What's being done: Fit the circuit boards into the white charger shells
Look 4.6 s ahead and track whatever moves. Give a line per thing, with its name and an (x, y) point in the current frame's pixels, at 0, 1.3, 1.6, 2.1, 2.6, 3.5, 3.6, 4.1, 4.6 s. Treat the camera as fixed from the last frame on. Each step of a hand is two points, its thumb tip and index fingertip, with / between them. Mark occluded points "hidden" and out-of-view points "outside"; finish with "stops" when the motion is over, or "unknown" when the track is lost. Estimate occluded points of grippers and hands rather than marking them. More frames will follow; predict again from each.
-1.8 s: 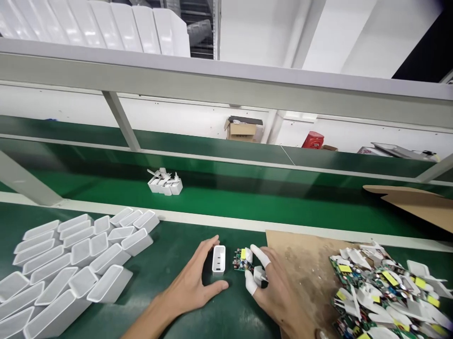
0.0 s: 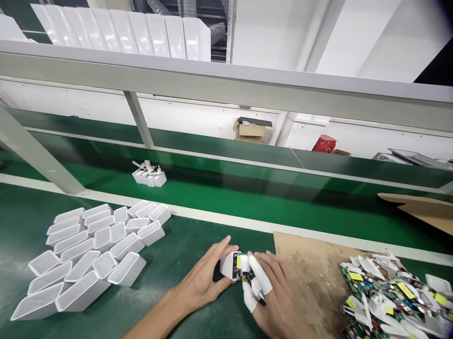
white charger shell: (229, 266) (230, 265) (230, 266) (235, 270) (236, 267) (239, 264) (239, 266) (242, 274) (242, 272)
circuit board with plug cap: (243, 266) (244, 267) (242, 267) (233, 274) (226, 265) (232, 260) (231, 262) (233, 253) (231, 253)
left hand: (231, 277)/(228, 238) (233, 278)/(230, 237) (233, 278)/(230, 239) (232, 284)/(235, 244) (231, 278)/(225, 233) (229, 269)/(229, 258) (228, 268)/(228, 258) (244, 291)/(233, 251) (244, 288)/(236, 255)
right hand: (256, 278)/(248, 260) (259, 282)/(248, 258) (258, 282)/(246, 261) (249, 282)/(248, 257) (244, 278)/(233, 268) (245, 277)/(236, 260) (244, 277)/(236, 260) (247, 266)/(236, 266) (249, 264)/(235, 266)

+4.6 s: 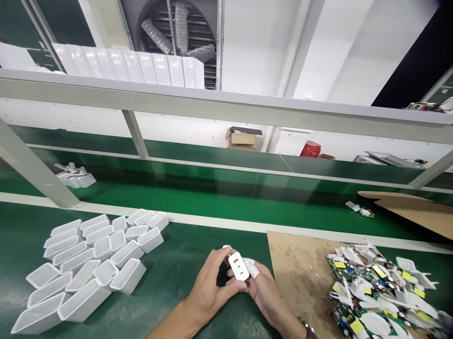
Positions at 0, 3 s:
white charger shell: (239, 266) (217, 254)
circuit board with plug cap: (228, 250) (201, 243)
left hand: (241, 281)/(233, 250) (205, 238)/(224, 246)
right hand: (245, 259)/(233, 263) (242, 277)/(239, 261)

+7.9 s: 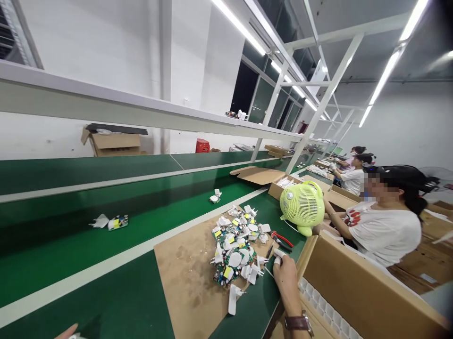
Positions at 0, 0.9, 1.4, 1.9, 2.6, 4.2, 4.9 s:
white charger shell: hidden outside outside (137, 278) (143, 264) (145, 271) (145, 271)
circuit board with plug cap: hidden outside outside (138, 265) (142, 251) (145, 256) (145, 256)
circuit board with plug cap: (113, 222) (113, 222) (113, 222) (113, 222) outside (190, 288) (190, 288)
circuit board with plug cap: (216, 196) (216, 196) (216, 196) (216, 196) (216, 196) (135, 214) hidden
right hand: (270, 249)/(273, 251) (274, 247)/(274, 244) outside (131, 292)/(132, 278) (155, 283)/(145, 280) outside outside

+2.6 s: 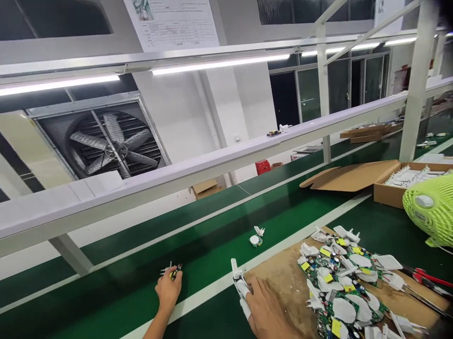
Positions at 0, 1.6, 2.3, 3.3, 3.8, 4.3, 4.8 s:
circuit board with plug cap: (172, 273) (291, 326) stops
circuit board with plug cap: (257, 237) (216, 245) outside (205, 337) outside stops
left hand: (182, 265)/(178, 265) (211, 246)/(211, 249) outside outside outside/(198, 336) outside/(200, 335) outside/(201, 336)
right hand: (255, 308)/(246, 302) outside outside outside/(217, 316) outside outside outside

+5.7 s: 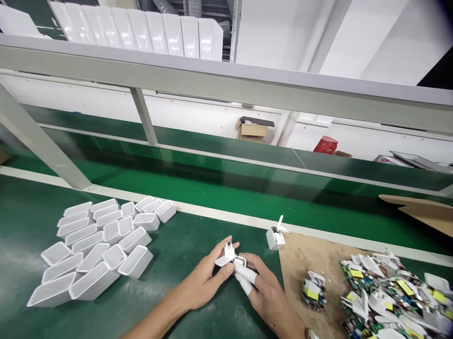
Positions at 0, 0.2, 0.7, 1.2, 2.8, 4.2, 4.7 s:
circuit board with plug cap: (314, 292) (314, 292) (314, 292) (314, 292) (314, 292) (251, 275) (260, 284)
circuit board with plug cap: (229, 256) (233, 261) (231, 257) (230, 257) (268, 226) stops
white charger shell: (239, 264) (244, 262) (240, 262) (239, 264) (267, 240) stops
white charger shell: (166, 211) (166, 211) (166, 211) (166, 211) (159, 212) (230, 260) (231, 260)
left hand: (231, 267)/(234, 238) (235, 277)/(230, 234) (230, 262)/(231, 238) (228, 260)/(230, 238) (179, 208)/(179, 207) (226, 274)/(235, 243) (226, 276)/(232, 240)
right hand: (247, 278)/(234, 263) (251, 275)/(237, 263) (247, 273)/(237, 259) (246, 275)/(236, 260) (242, 302)/(230, 297) (271, 296)/(247, 267) (275, 298)/(258, 268)

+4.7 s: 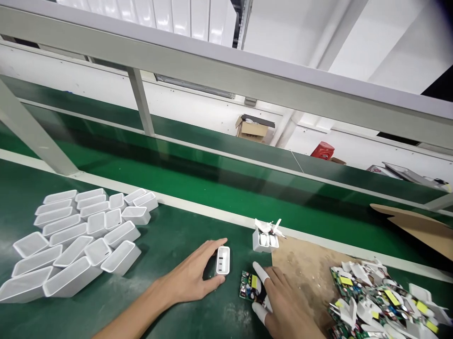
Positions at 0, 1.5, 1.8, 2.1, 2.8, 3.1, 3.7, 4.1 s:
circuit board with plug cap: (251, 286) (237, 269) (236, 269) (237, 268) (236, 267) (228, 265) (227, 255) (227, 255)
white charger shell: (223, 260) (224, 261) (224, 263) (225, 264) (226, 264) (236, 261) stops
left hand: (217, 277)/(226, 241) (220, 269)/(230, 247) (220, 269)/(231, 249) (219, 269)/(231, 249) (222, 272)/(233, 250) (223, 272)/(236, 247) (225, 266)/(223, 232) (226, 266)/(229, 251)
right hand: (265, 301)/(250, 270) (245, 285)/(242, 258) (244, 284)/(240, 256) (245, 283)/(240, 258) (245, 282)/(239, 257) (252, 276)/(245, 255) (240, 279)/(227, 264) (238, 277)/(229, 261)

